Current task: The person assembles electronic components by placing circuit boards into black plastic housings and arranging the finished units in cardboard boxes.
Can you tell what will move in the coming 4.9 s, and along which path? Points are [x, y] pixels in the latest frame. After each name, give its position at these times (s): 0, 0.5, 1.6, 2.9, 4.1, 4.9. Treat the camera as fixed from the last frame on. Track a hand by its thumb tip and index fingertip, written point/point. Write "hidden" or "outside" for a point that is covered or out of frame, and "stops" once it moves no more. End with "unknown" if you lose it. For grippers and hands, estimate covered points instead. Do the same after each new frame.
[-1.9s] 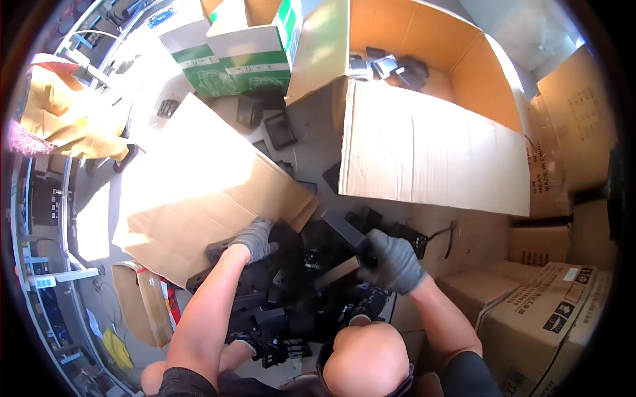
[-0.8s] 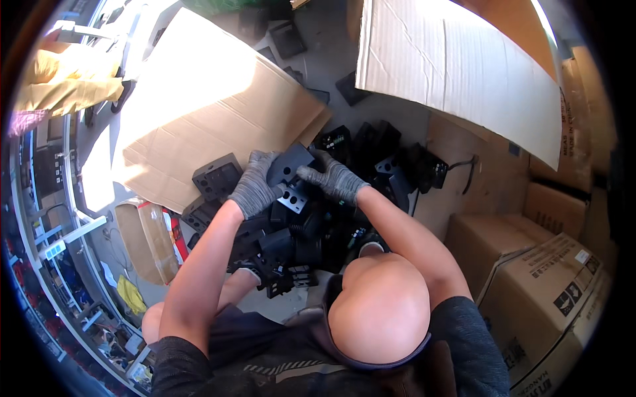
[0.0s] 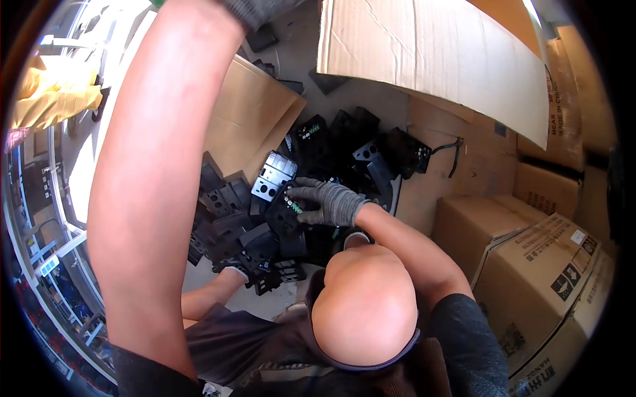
large flat cardboard sheet: [243, 114] [243, 114] [243, 114] [243, 114] [171, 124] hidden
black housing with circuit board: [328, 79] [328, 79] [325, 77] [201, 215] [87, 340] [76, 316]
black housing with circuit board: hidden hidden [221, 179] [212, 193] [64, 286] [58, 284]
right hand: [303, 214]/[292, 188] [349, 77]/[357, 71] [340, 80]/[346, 74] [230, 213]/[210, 153] [227, 71]/[234, 43] unknown

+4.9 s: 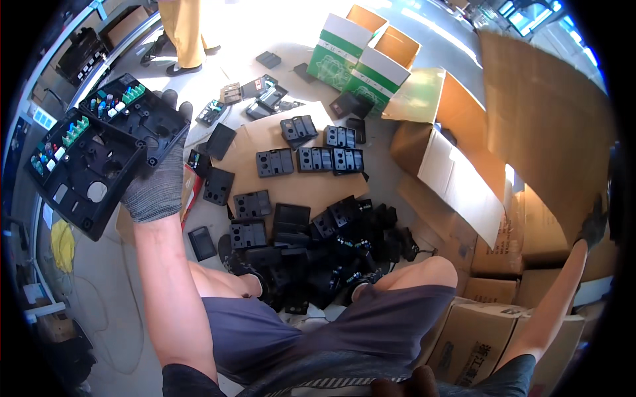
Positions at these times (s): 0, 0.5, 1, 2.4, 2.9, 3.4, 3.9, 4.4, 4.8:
large flat cardboard sheet: [545, 129] [553, 247] [488, 244] [517, 253] stops
black housing with circuit board: [84, 171] [133, 144] [147, 193] [307, 234] [328, 237] [331, 198] [358, 209] [339, 214] [336, 210]
black housing with circuit board: [137, 116] [203, 115] [229, 154] [327, 274] hidden hidden hidden hidden hidden
left hand: [105, 122]/[147, 84] [162, 119]/[199, 89] [268, 143]/[298, 134] [333, 255]/[331, 260] [329, 209]/[337, 224] [323, 190]/[321, 174] [356, 227]/[354, 213] [331, 243]/[335, 222] [328, 240]/[330, 221]
right hand: [597, 201]/[601, 199] [561, 253]/[558, 258] [510, 278]/[511, 277] [343, 249]/[327, 229] [340, 235]/[335, 224] [391, 215]/[385, 199] [369, 217]/[361, 220] [352, 220]/[341, 231] [339, 225]/[330, 232]

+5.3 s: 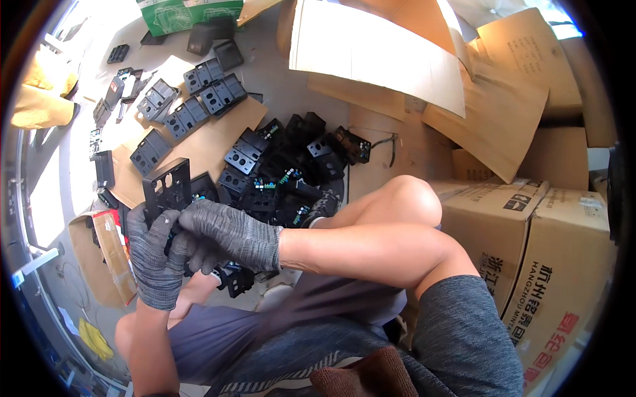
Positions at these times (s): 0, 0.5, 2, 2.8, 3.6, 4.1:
black housing with circuit board: [168, 194] [169, 193] [180, 193] [195, 190] [186, 143] [173, 163]
left hand: [184, 229]/[172, 209] [186, 229]/[175, 209] [193, 230]/[182, 207] [209, 221]/[200, 198] [205, 183]/[201, 170] [166, 184]/[163, 171]
right hand: [181, 207]/[180, 229] [185, 204]/[183, 229] [189, 210]/[188, 222] [194, 192]/[202, 205] [210, 164]/[199, 153] [209, 147]/[208, 141]

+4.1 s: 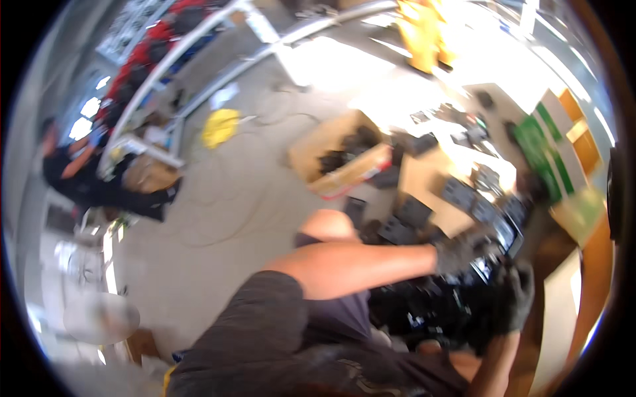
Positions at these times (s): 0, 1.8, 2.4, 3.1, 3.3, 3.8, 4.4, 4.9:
black housing with circuit board: [497, 243] [491, 255] [498, 234] [504, 229] [507, 234] [506, 233] [476, 254] [479, 235]
small black threaded plug: hidden [525, 254] [484, 268] [487, 254] [488, 259] hidden hidden hidden
left hand: [491, 247]/[491, 238] [472, 266]/[474, 257] [480, 275]/[485, 260] [483, 253]/[484, 245] [484, 253]/[487, 247] [485, 248]/[494, 238] [478, 269]/[485, 226] [491, 244]/[486, 215]
right hand: [510, 264]/[512, 261] [515, 262]/[518, 263] [501, 247]/[494, 259] [489, 264]/[502, 241] [493, 269]/[501, 253] [535, 245]/[515, 250] [490, 269]/[504, 248] [500, 273]/[506, 253]

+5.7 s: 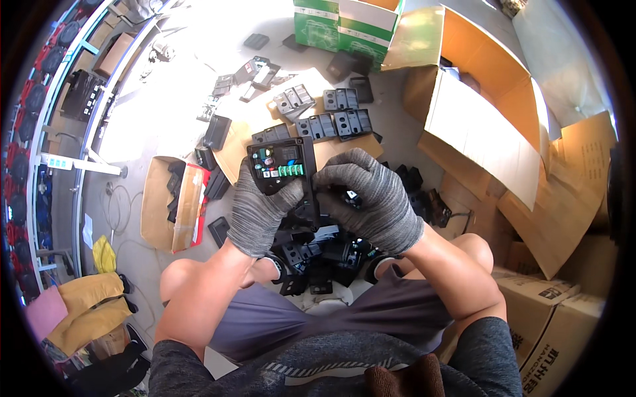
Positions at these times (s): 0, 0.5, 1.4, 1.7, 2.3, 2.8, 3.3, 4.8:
small black threaded plug: hidden hidden [330, 173] [328, 182] [325, 178] [319, 189] [323, 187] [332, 190]
left hand: [305, 181]/[284, 151] [313, 186]/[283, 155] [301, 181]/[281, 152] [299, 180]/[279, 151] [299, 179]/[277, 149] [304, 183]/[279, 151] [304, 185]/[279, 150] [319, 198]/[282, 151]
right hand: [327, 194]/[324, 174] [327, 187]/[330, 184] [340, 180]/[329, 159] [332, 188]/[328, 169] [328, 190]/[327, 166] [324, 198]/[320, 175] [328, 196]/[323, 172] [327, 197]/[333, 183]

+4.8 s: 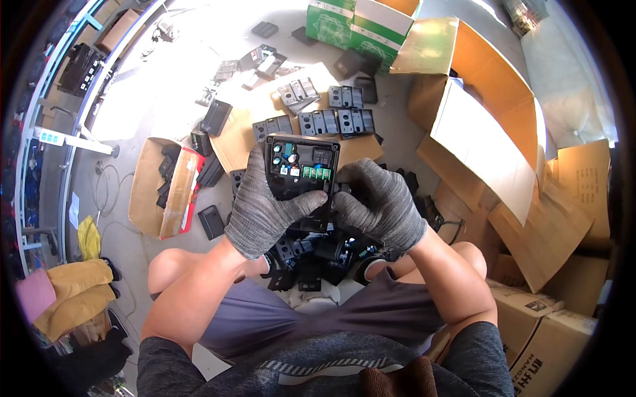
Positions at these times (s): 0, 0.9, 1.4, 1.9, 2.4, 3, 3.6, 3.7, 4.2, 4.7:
black housing with circuit board: [301, 178] [301, 174] [302, 176] [306, 174] [312, 173] [326, 181] [127, 110] [123, 166] [153, 235] [175, 191]
left hand: [328, 195]/[292, 143] [328, 193]/[290, 138] [328, 195]/[286, 134] [330, 199]/[296, 143] [336, 202]/[304, 146] [346, 208]/[303, 141] [135, 103]/[135, 96] [127, 161]/[127, 161] [143, 230]/[146, 232] [170, 195]/[159, 191]
right hand: [336, 195]/[342, 181] [343, 189]/[345, 173] [340, 186]/[340, 177] [343, 203]/[345, 181] [342, 204]/[346, 187] [351, 197]/[341, 197] [373, 150]/[363, 161] [362, 159]/[357, 170] [371, 197]/[372, 201] [371, 202]/[373, 202]

